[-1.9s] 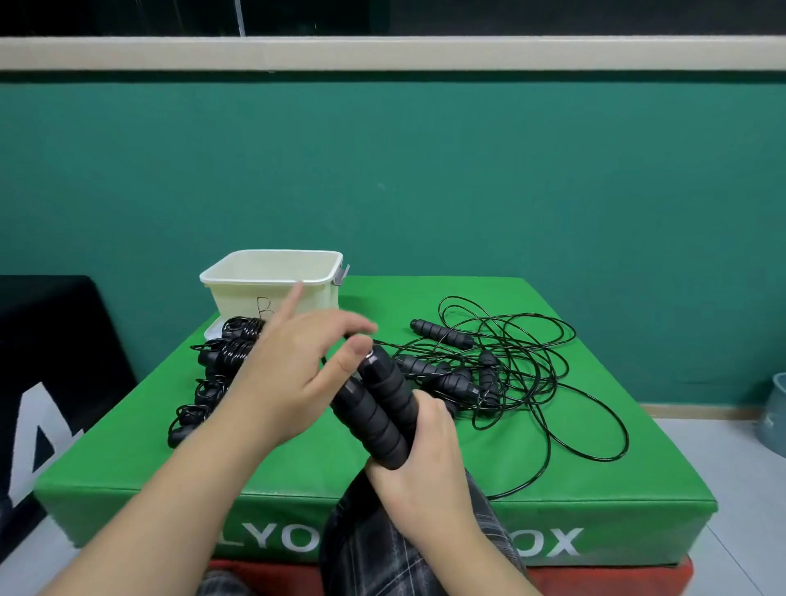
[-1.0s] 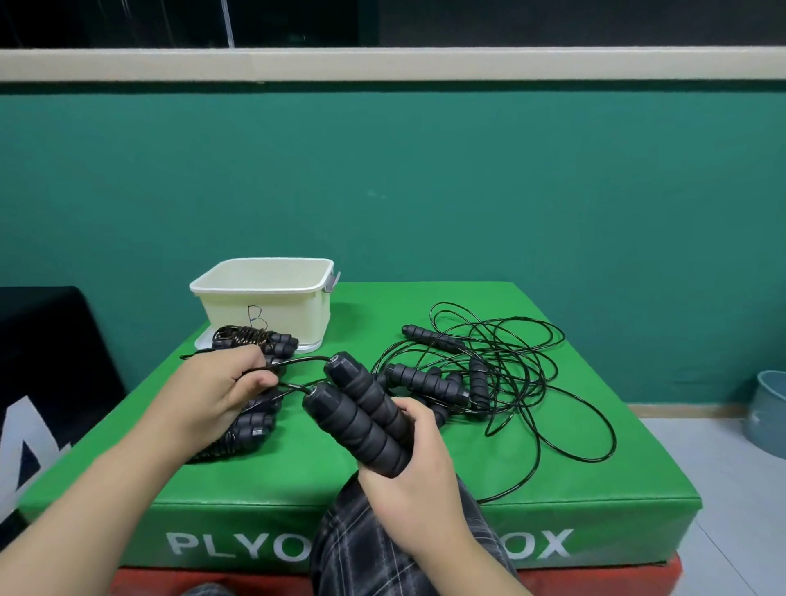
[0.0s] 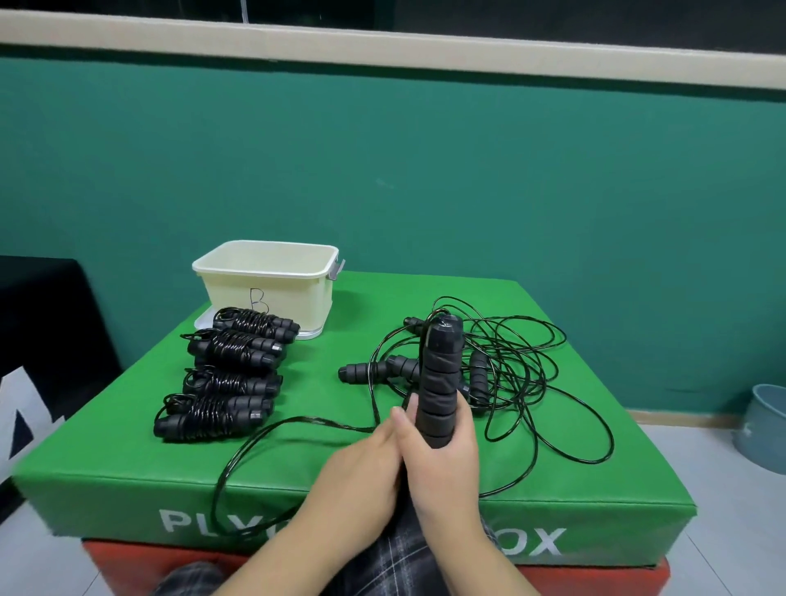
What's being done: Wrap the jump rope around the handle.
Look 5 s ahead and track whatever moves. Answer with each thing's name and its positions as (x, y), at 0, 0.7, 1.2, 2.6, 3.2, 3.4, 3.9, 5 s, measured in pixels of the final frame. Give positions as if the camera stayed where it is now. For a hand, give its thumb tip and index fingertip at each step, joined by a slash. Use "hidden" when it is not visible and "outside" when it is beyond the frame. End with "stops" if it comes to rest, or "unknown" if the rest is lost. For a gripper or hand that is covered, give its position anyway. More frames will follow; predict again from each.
black jump rope with foam handles: (438, 385) (378, 410) (334, 444) (335, 400) (338, 403) (356, 386) (353, 387) (325, 396)
left hand: (402, 443)/(428, 387) (302, 370)/(310, 367) (327, 332)/(279, 352) (372, 406)/(354, 434) (356, 444)/(358, 455) (349, 442)/(340, 484) (356, 414)/(361, 413) (318, 411)/(325, 422)
right hand: (389, 411)/(418, 384) (367, 451)/(375, 394) (350, 495)/(356, 421) (364, 419)/(362, 373) (340, 444)/(356, 405) (353, 438)/(365, 407) (352, 434)/(358, 404) (302, 440)/(360, 356)

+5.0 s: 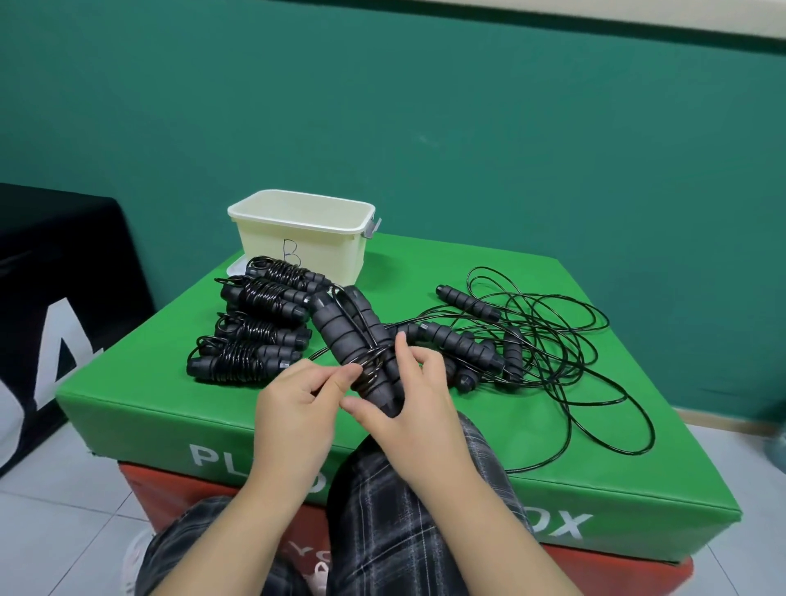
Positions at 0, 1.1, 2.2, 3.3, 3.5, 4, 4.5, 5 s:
black jump rope with foam handles: (364, 353) (373, 327) (366, 316) (362, 323) (360, 325) (349, 328) (363, 326) (359, 325)
left hand: (355, 367)/(362, 379) (353, 340)/(359, 351) (335, 345)/(353, 327) (335, 349)/(337, 324) (339, 343)/(371, 357) (339, 340)/(339, 378) (352, 339)/(352, 378) (327, 343)/(345, 340)
right hand: (338, 394)/(402, 315) (412, 345)/(390, 327) (358, 352)/(399, 308) (388, 338)/(383, 332) (402, 344)/(378, 345) (384, 344)/(379, 320) (346, 371)/(405, 313) (361, 361)/(360, 355)

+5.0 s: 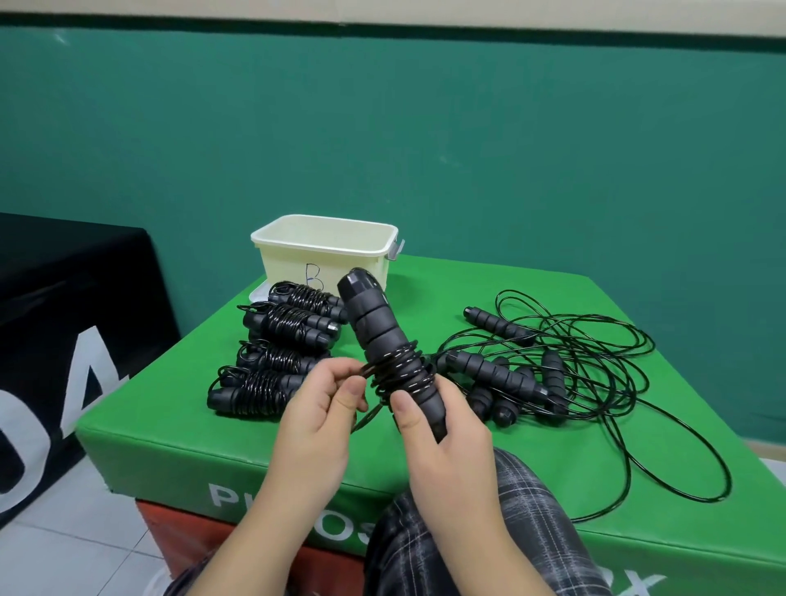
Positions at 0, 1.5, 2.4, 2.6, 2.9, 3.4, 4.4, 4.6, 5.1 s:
black jump rope with foam handles: (393, 356) (387, 362) (380, 375) (377, 379) (375, 380) (384, 367) (356, 398) (350, 384) (369, 375)
left hand: (358, 377)/(377, 373) (357, 383)/(372, 396) (352, 385)/(367, 415) (341, 381)/(343, 435) (355, 382)/(340, 438) (373, 379)/(368, 387) (330, 379)/(328, 428) (328, 376)/(324, 405) (326, 384)/(348, 385)
right hand: (398, 399)/(394, 390) (376, 402)/(429, 337) (418, 395)/(400, 376) (412, 385)/(405, 356) (413, 386)/(397, 363) (351, 423)/(422, 336) (389, 400)/(374, 375) (326, 443)/(371, 359) (377, 409)/(400, 356)

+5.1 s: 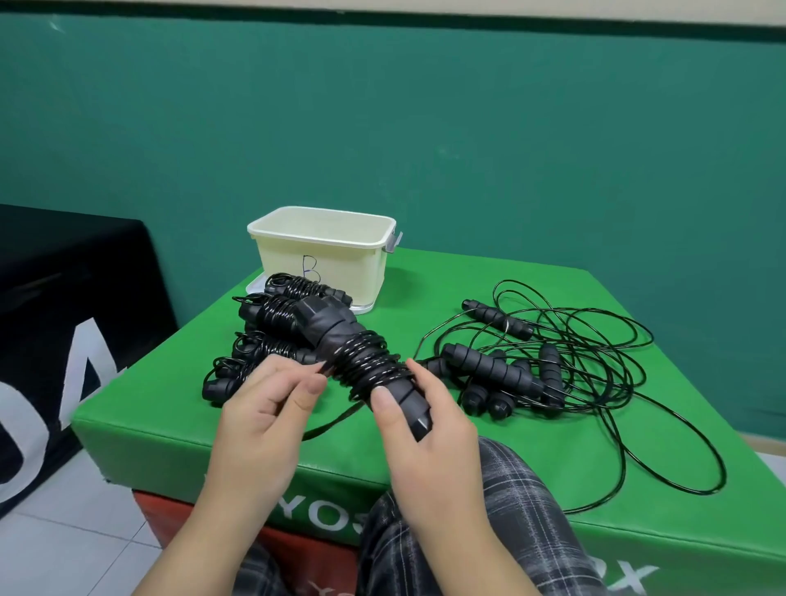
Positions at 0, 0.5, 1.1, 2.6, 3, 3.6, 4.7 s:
black jump rope with foam handles: (362, 365) (356, 371) (340, 374) (345, 383) (335, 370) (360, 353) (354, 358)
left hand: (318, 374)/(340, 376) (324, 378)/(335, 362) (308, 360)/(317, 392) (295, 372)/(323, 397) (294, 344)/(287, 396) (312, 368)/(336, 361) (311, 350)/(316, 402)
right hand: (369, 399)/(394, 347) (392, 395)/(375, 382) (346, 409)/(357, 357) (374, 406)/(373, 378) (325, 427)/(349, 361) (381, 398)/(403, 341) (349, 428)/(391, 361)

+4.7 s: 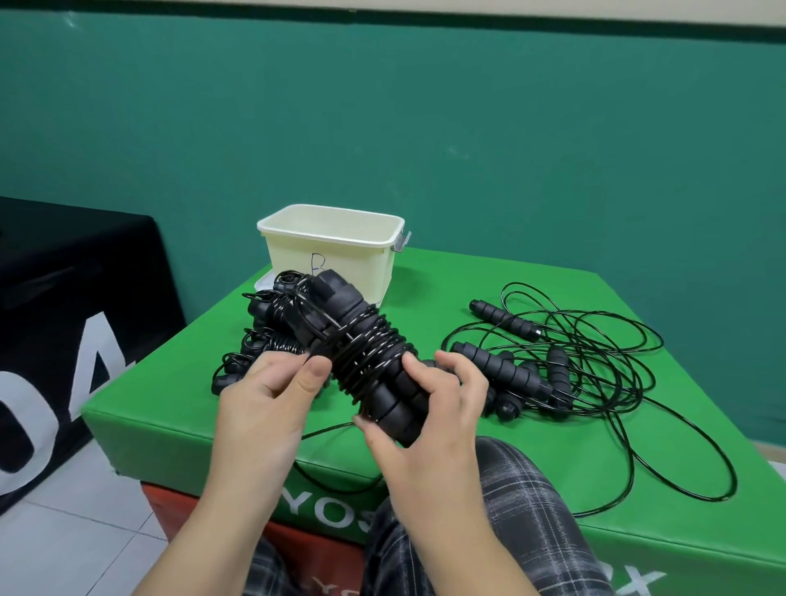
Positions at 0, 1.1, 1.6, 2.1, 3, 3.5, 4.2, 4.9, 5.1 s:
black jump rope with foam handles: (365, 356) (371, 368) (372, 376) (361, 357) (367, 368) (361, 382) (366, 369) (343, 395) (343, 395)
left hand: (323, 347)/(327, 399) (326, 380)/(345, 382) (318, 393)/(321, 402) (313, 339)/(310, 423) (309, 372)/(341, 371) (325, 363)/(329, 412) (314, 363)/(329, 346) (303, 347)/(338, 374) (325, 345)/(317, 382)
right hand: (358, 425)/(402, 360) (431, 394)/(387, 379) (457, 388)/(375, 413) (358, 414)/(400, 345) (444, 381)/(404, 415) (331, 439)/(378, 338) (350, 424)/(378, 359) (363, 418)/(337, 402) (348, 412)/(348, 347)

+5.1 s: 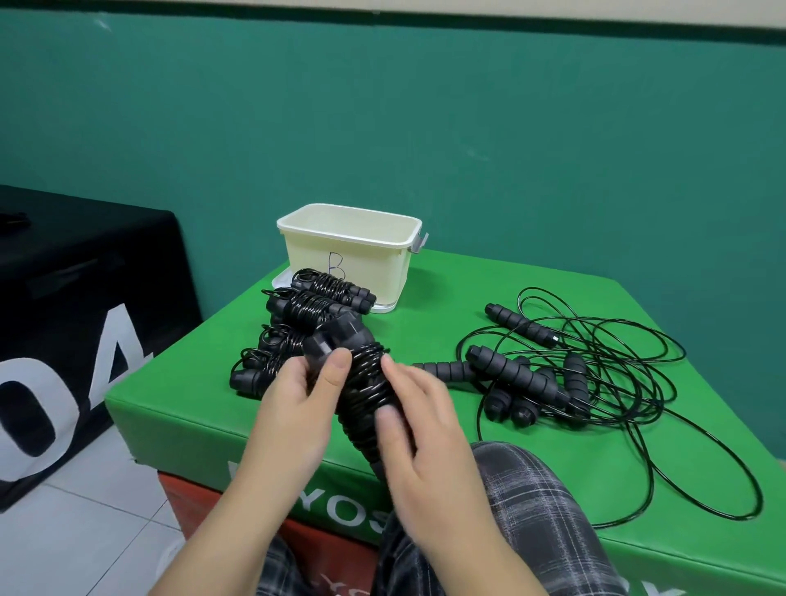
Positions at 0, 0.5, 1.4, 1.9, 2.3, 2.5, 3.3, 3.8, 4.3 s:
black jump rope with foam handles: (364, 394) (391, 399) (404, 407) (420, 422) (435, 436) (432, 434) (446, 433) (455, 439) (466, 440)
left hand: (348, 344)/(337, 381) (378, 394)/(374, 384) (393, 369)/(418, 351) (419, 378)/(443, 376) (449, 414)/(448, 381) (465, 414)/(444, 372) (502, 453)/(443, 381) (503, 436)/(439, 350) (518, 451)/(472, 365)
right hand: (369, 412)/(369, 347) (359, 430)/(426, 341) (396, 392)/(415, 331) (458, 382)/(452, 372) (471, 367)/(476, 383) (460, 395)/(469, 384) (477, 411)/(483, 394) (487, 369)/(485, 384) (489, 365)/(513, 391)

